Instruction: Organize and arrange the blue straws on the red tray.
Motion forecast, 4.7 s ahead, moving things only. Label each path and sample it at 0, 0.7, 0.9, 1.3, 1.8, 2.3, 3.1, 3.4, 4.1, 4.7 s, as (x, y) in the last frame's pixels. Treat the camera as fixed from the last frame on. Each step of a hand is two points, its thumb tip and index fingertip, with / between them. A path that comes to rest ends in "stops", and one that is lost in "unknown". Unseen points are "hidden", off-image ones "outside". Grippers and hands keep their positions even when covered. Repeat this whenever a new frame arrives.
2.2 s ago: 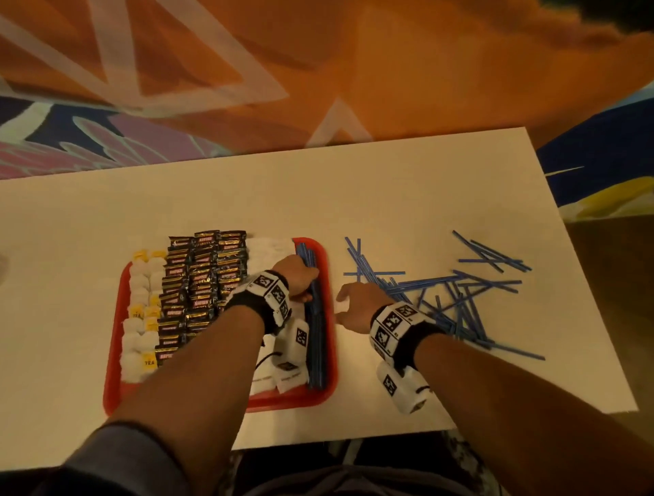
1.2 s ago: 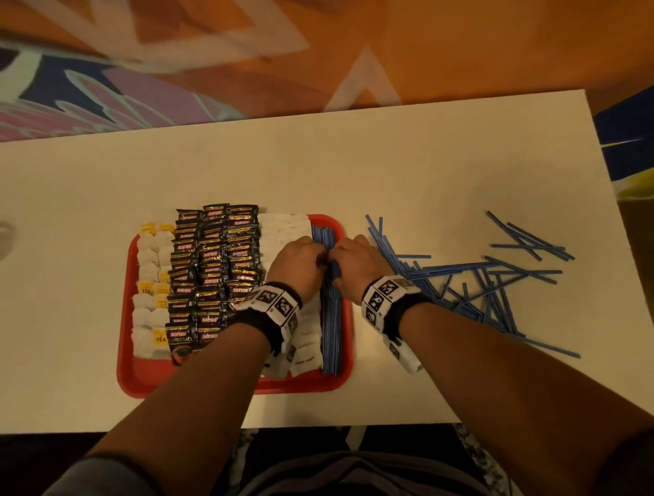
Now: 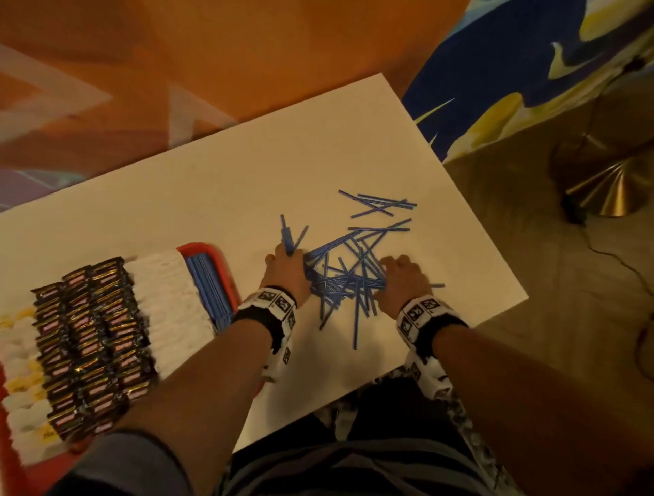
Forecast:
large bundle of blue straws: (335, 279) (331, 250) (331, 244) (336, 242) (310, 242) (295, 243) (301, 220) (300, 221) (308, 216) (308, 198)
left hand: (305, 281)/(300, 253) (346, 289)/(313, 255) (341, 278)/(313, 250) (337, 270)/(319, 256) (315, 249)/(311, 254) (302, 247)/(306, 247) (294, 216)/(313, 225) (298, 215)/(316, 230) (309, 218)/(327, 219) (312, 196)/(321, 213)
right hand: (377, 293)/(384, 260) (371, 279)/(360, 268) (391, 272)/(378, 270) (392, 271)/(377, 271) (392, 268)/(378, 272) (365, 262)/(362, 253) (301, 203)/(308, 203) (278, 142)/(295, 140) (290, 141)/(274, 149) (299, 116)/(293, 137)

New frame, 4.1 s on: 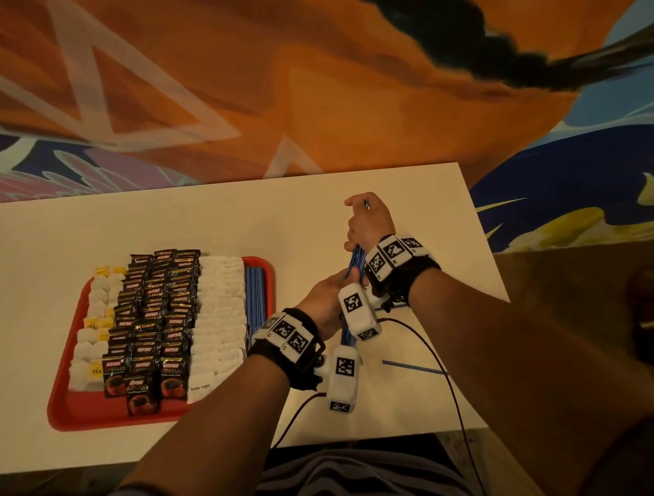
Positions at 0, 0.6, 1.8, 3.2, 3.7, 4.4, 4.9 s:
large bundle of blue straws: (356, 268) (359, 254) (349, 237) (268, 161) (237, 168) (291, 203) (281, 198)
left hand: (355, 269)/(370, 275) (364, 253)/(367, 268) (375, 243)/(355, 258) (291, 134)/(285, 177) (234, 120)/(237, 158) (330, 174)/(320, 216) (303, 190)/(300, 215)
right hand: (360, 204)/(346, 207) (374, 188)/(364, 203) (334, 174)/(337, 203) (309, 230)/(299, 257) (326, 258)/(329, 289) (319, 228)/(319, 230) (296, 224)/(314, 245)

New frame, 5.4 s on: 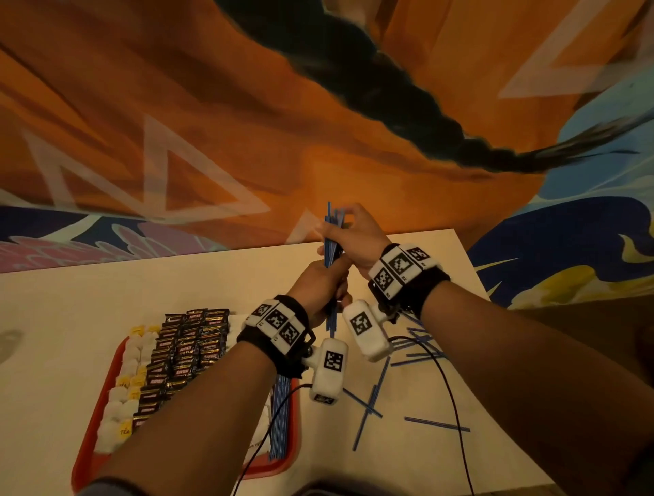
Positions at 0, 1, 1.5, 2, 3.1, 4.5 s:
large bundle of blue straws: (333, 258) (302, 221) (315, 230) (317, 248) (313, 265) (302, 249)
left hand: (352, 260)/(340, 276) (325, 208)/(315, 234) (336, 234)/(322, 254) (308, 258)/(296, 265) (301, 236)/(296, 260) (314, 252)/(301, 269)
right hand: (313, 223)/(329, 214) (335, 242)/(318, 280) (351, 204)/(329, 233) (312, 255)/(315, 255) (326, 261)/(334, 266) (310, 219)/(304, 194)

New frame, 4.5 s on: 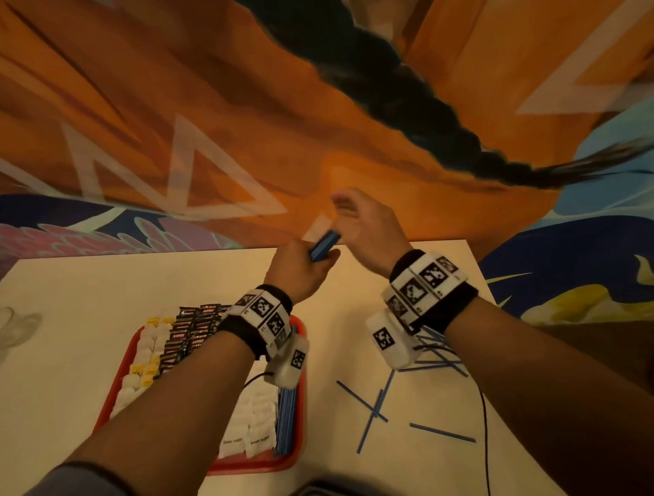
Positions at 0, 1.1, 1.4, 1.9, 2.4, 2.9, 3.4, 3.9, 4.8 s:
large bundle of blue straws: (321, 250) (305, 280) (297, 296) (280, 330) (278, 388) (290, 418) stops
left hand: (332, 253)/(319, 268) (297, 263)/(297, 274) (287, 276)/(288, 289) (268, 309)/(268, 321) (280, 371)/(278, 389) (292, 401)/(281, 405) (281, 402)/(272, 404) (279, 407)/(275, 402) (282, 422)/(279, 409)
right hand: (332, 220)/(327, 196) (296, 297)/(308, 285) (299, 243)/(289, 266) (283, 356)/(293, 361) (263, 436)/(276, 417) (296, 441)/(297, 433) (293, 433)/(292, 417) (292, 429)/(286, 406) (286, 440)/(290, 396)

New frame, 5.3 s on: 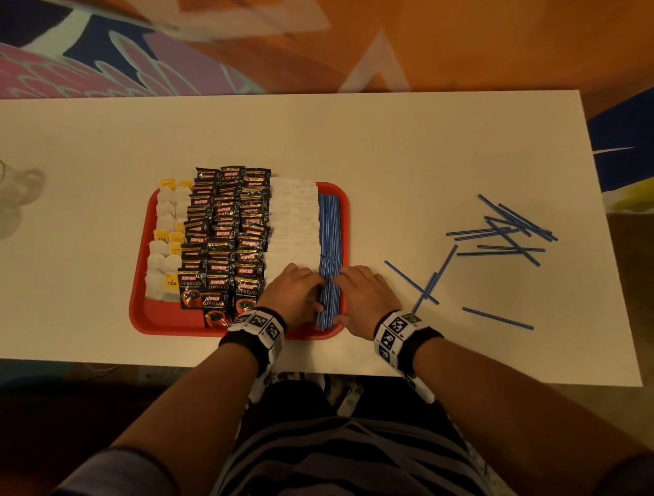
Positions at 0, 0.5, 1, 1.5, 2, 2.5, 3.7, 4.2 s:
small bundle of blue straws: (506, 231) (506, 231) (506, 231) (493, 230) (466, 250) (471, 251) (467, 226) (402, 210)
single blue straw: hidden hidden hidden hidden hidden (485, 267) (490, 253) (463, 264)
left hand: (320, 312)/(321, 287) (359, 277)/(358, 268) (435, 288)/(444, 270) (453, 293)/(450, 259) (448, 253)/(448, 227) (454, 257)/(453, 240) (468, 246)/(465, 235) (411, 212)/(416, 215)
right hand: (333, 317)/(333, 275) (389, 299)/(387, 267) (508, 313)/(501, 314) (497, 258)/(518, 208) (482, 252)/(471, 233) (505, 259)/(495, 243) (522, 278)/(519, 269) (483, 263)/(467, 247)

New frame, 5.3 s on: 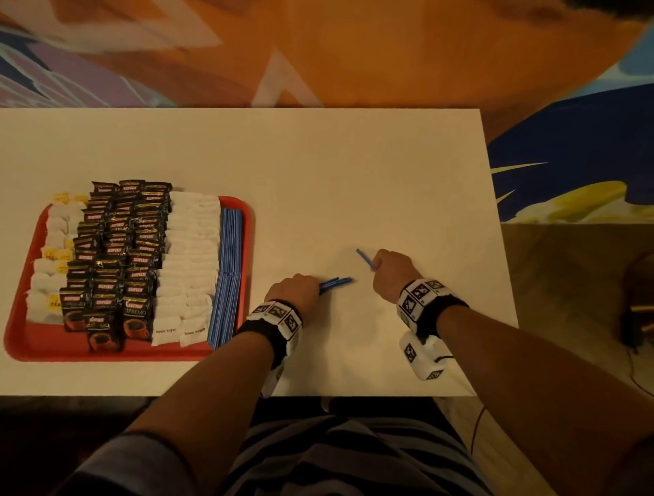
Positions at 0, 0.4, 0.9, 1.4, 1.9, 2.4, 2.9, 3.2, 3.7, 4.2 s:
small bundle of blue straws: (323, 286) (325, 293) (290, 217) (247, 183) (208, 196) (144, 130) (169, 116) (187, 147) (207, 181) (221, 203)
single blue straw: (370, 263) (379, 266) (330, 234) hidden hidden hidden hidden hidden hidden hidden
left hand: (313, 288)/(312, 291) (320, 288)/(322, 281) (303, 213)/(306, 219) (251, 160)/(262, 183) (238, 174)/(218, 187) (154, 48)/(139, 109) (210, 105)/(164, 149) (190, 145)/(200, 157) (196, 201)/(193, 164) (212, 198)/(222, 214)
right hand: (381, 277)/(376, 271) (385, 274)/(384, 272) (332, 232)/(332, 227) (264, 175)/(265, 179) (163, 97)/(205, 134) (224, 131)/(221, 193) outside/(166, 20) (146, 116)/(174, 144) (203, 206)/(214, 204) (232, 230)/(243, 237)

